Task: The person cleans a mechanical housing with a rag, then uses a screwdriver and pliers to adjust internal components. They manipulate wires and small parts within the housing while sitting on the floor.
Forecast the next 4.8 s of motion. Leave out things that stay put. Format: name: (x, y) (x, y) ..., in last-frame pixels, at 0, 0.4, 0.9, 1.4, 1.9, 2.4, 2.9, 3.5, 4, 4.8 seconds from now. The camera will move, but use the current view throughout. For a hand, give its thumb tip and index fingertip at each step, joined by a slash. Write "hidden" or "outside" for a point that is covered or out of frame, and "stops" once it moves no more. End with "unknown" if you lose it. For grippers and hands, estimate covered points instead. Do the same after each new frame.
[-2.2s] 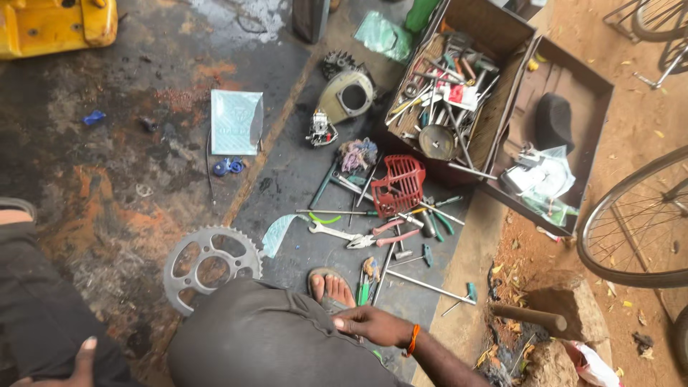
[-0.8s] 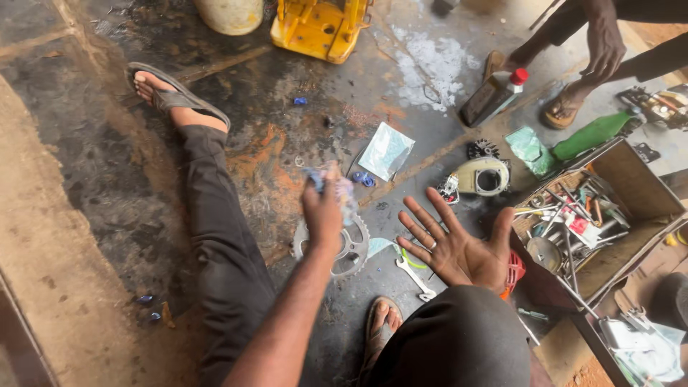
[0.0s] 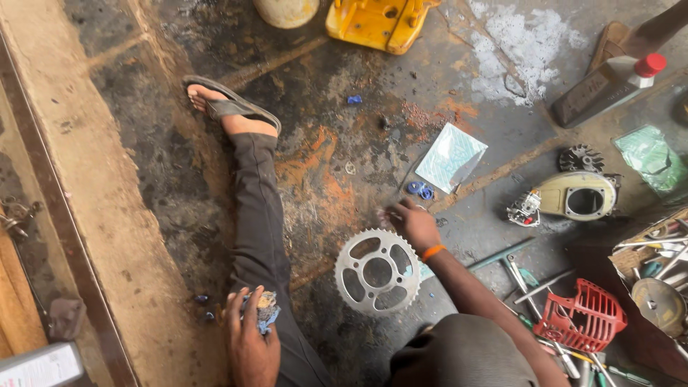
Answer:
blue and pink rag: (264, 311) (306, 279) (452, 205) (507, 221) (496, 241) (482, 264) (525, 302) (635, 265) hidden hidden
small pink cloth scrap: (386, 218) (519, 236) hidden hidden hidden hidden hidden hidden hidden hidden
left hand: (271, 323)/(260, 287) (312, 275)/(305, 247) (468, 213)/(438, 186) (532, 225)/(511, 193) (509, 250)/(486, 214) (510, 290)/(483, 250) (430, 333)/(432, 308) (66, 187)/(66, 171) (321, 310)/(322, 249) (338, 214)/(325, 182)
right hand: (390, 215)/(387, 207) (524, 236)/(515, 233) (478, 230)/(454, 196) (559, 229)/(488, 214) (526, 248)/(490, 215) (491, 265)/(472, 249) (543, 267)/(526, 282) (660, 229)/(663, 202) outside/(687, 203) (539, 155)/(546, 151)

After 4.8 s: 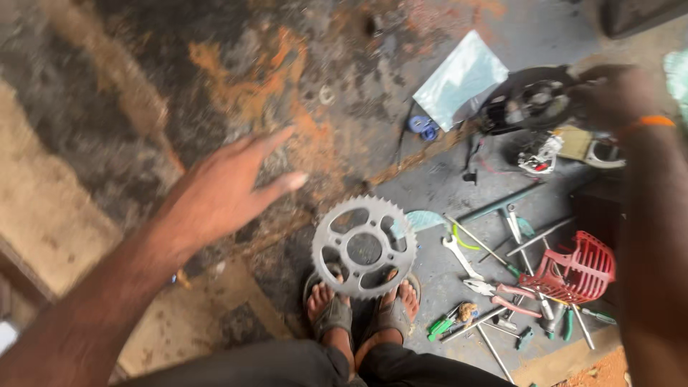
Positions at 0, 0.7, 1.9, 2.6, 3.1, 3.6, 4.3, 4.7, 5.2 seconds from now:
blue and pink rag: hidden hidden (495, 353) (407, 347) (420, 338) (446, 348) (409, 365) (413, 317) (474, 343)
metal engine housing with wires: (531, 99) (367, 274) (401, 364) outside (392, 384) (382, 377) outside outside outside
left hand: (299, 180)/(281, 126) (346, 203)/(342, 182) (411, 309)/(396, 278) (425, 355)/(405, 318) (396, 331)/(376, 295) (380, 320)/(361, 287) outside/(404, 369) (388, 341)/(372, 309) (369, 337)/(356, 302)
right hand: (562, 83)/(572, 76) (432, 289)/(420, 282) (500, 349)/(527, 317) (410, 353)/(407, 317) (440, 362)/(439, 324) (458, 349)/(450, 327) (408, 353)/(395, 325) (409, 340)/(421, 317) (471, 344)/(463, 304)

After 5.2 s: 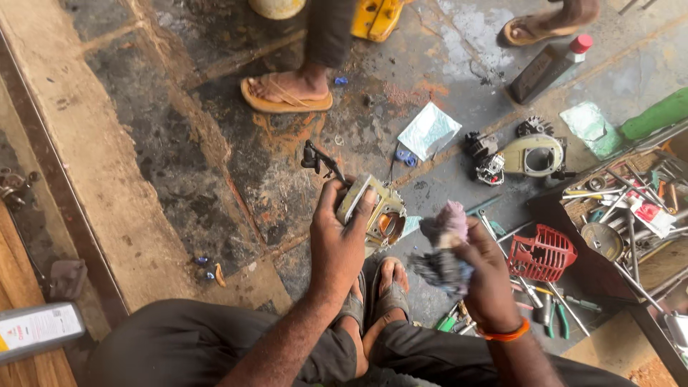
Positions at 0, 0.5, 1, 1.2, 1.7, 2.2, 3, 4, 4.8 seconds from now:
blue and pink rag: (447, 249) (414, 280) (404, 240) (411, 242) (414, 210) (416, 196) (413, 258) (455, 236) (438, 240)
metal engine housing with wires: (375, 212) (387, 221) (382, 217) (387, 223) (394, 218) (385, 209) (389, 232) (413, 273) (410, 244)
left hand: (372, 194)/(364, 191) (397, 212)/(386, 195) (379, 202)/(373, 199) (383, 210)/(374, 204) (402, 213)/(391, 205) (383, 201)/(388, 193) (387, 215)/(385, 208) (428, 256)/(416, 236) (411, 236)/(384, 201)
right hand: (444, 246)/(436, 226) (422, 256)/(404, 240) (421, 256)/(425, 236) (416, 266)/(420, 238) (403, 252)/(412, 229) (407, 243)/(420, 209) (429, 254)/(417, 237) (467, 218)/(446, 217) (426, 251)/(431, 231)

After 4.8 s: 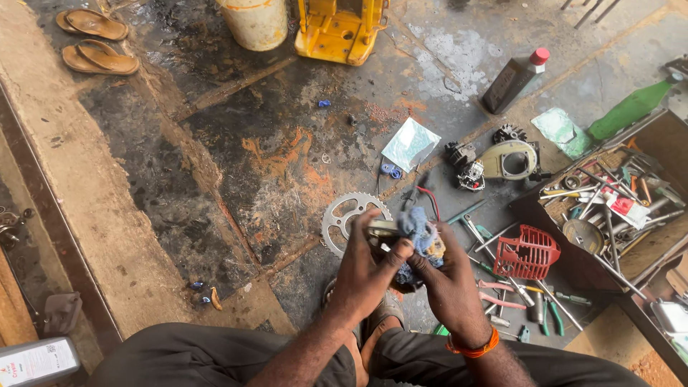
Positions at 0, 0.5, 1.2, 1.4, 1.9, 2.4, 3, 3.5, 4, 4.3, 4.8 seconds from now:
blue and pink rag: (419, 243) (379, 280) (447, 243) (406, 257) (407, 262) (408, 260) (478, 246) (381, 271) (387, 271) (391, 273) (387, 268)
metal engine housing with wires: (393, 249) (367, 260) (382, 288) (384, 291) (381, 296) (381, 293) (367, 279) (376, 298) (373, 301) (380, 308) (373, 296)
left hand: (392, 240)/(367, 211) (355, 229)/(373, 217) (367, 237)/(381, 229) (384, 243)/(371, 224) (386, 240)/(384, 231) (388, 236)/(373, 232) (344, 217)/(391, 229) (368, 227)/(396, 244) (375, 223)/(398, 251) (380, 226)/(397, 257) (375, 220)/(398, 249)
right hand: (409, 254)/(413, 236) (394, 285)/(398, 259) (440, 242)/(429, 234) (411, 262)/(410, 238) (403, 277)/(400, 240) (406, 274)/(400, 240) (496, 230)/(456, 215) (401, 284)/(390, 238) (400, 287)/(394, 244) (406, 284)/(399, 245) (399, 275)/(393, 242)

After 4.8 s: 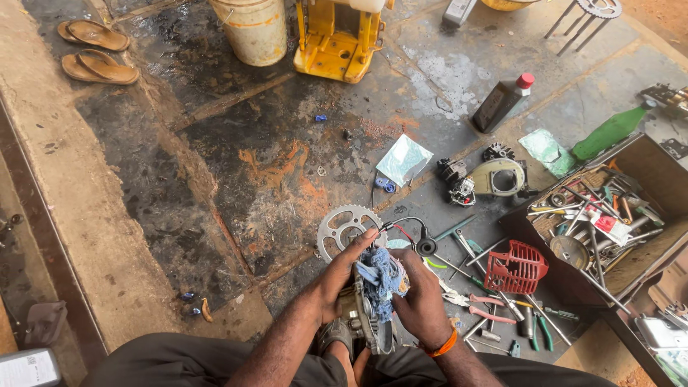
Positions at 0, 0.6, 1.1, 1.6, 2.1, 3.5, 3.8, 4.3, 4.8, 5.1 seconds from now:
blue and pink rag: (381, 279) (450, 267) (355, 287) (380, 281) (383, 317) (400, 291) (399, 287) (387, 288) (403, 276) (471, 243)
metal engine housing with wires: (368, 306) (354, 290) (348, 265) (348, 261) (369, 277) (349, 291) (349, 299) (346, 305) (350, 304) (349, 297)
left hand: (370, 231)/(392, 261) (347, 234)/(372, 225) (354, 236)/(359, 206) (358, 243)/(363, 198) (397, 286)/(394, 219) (384, 287)/(379, 237) (385, 282)/(381, 243) (389, 291)/(382, 256) (380, 268)/(385, 248) (367, 248)/(375, 234)
right hand: (393, 286)/(387, 253) (439, 268)/(433, 241) (369, 319)/(366, 292) (388, 289)/(383, 274) (390, 286)/(378, 289) (419, 308)/(398, 268) (399, 284)/(389, 274) (390, 290)/(385, 282) (414, 271)/(403, 262) (480, 243)/(460, 226)

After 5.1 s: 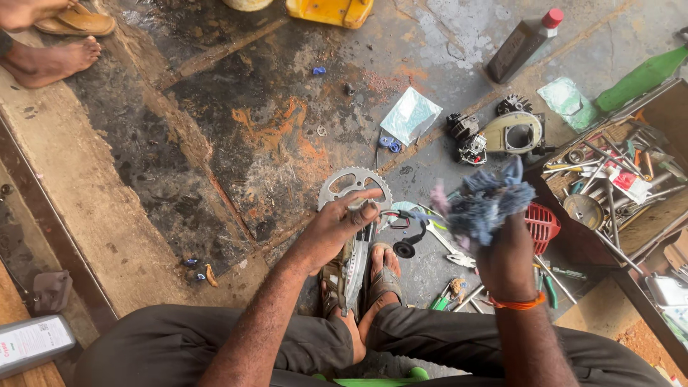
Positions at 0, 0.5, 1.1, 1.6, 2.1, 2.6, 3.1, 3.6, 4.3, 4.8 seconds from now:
blue and pink rag: (484, 204) (410, 222) (534, 211) (430, 221) (474, 203) (448, 206) (480, 204) (468, 203) (390, 228) (373, 241)
metal engine housing with wires: (353, 263) (358, 263) (360, 255) (368, 253) (366, 250) (393, 218) (369, 218) (379, 230) (350, 196) (364, 203)
left hand: (371, 213)/(380, 196) (367, 203)/(374, 192) (332, 182)/(378, 198) (361, 201)/(381, 186) (346, 184)/(366, 187) (348, 188)/(356, 197) (344, 193)/(368, 190) (361, 200)/(380, 197) (326, 180)/(340, 167) (341, 193)/(355, 183)
right hand: (494, 204)/(472, 186) (413, 234)/(404, 226) (544, 190)/(505, 184) (426, 237)/(414, 221) (470, 209)/(476, 197) (436, 233)/(428, 214) (496, 213)/(489, 195) (472, 209)/(465, 189) (389, 260)/(387, 238) (374, 285)/(372, 257)

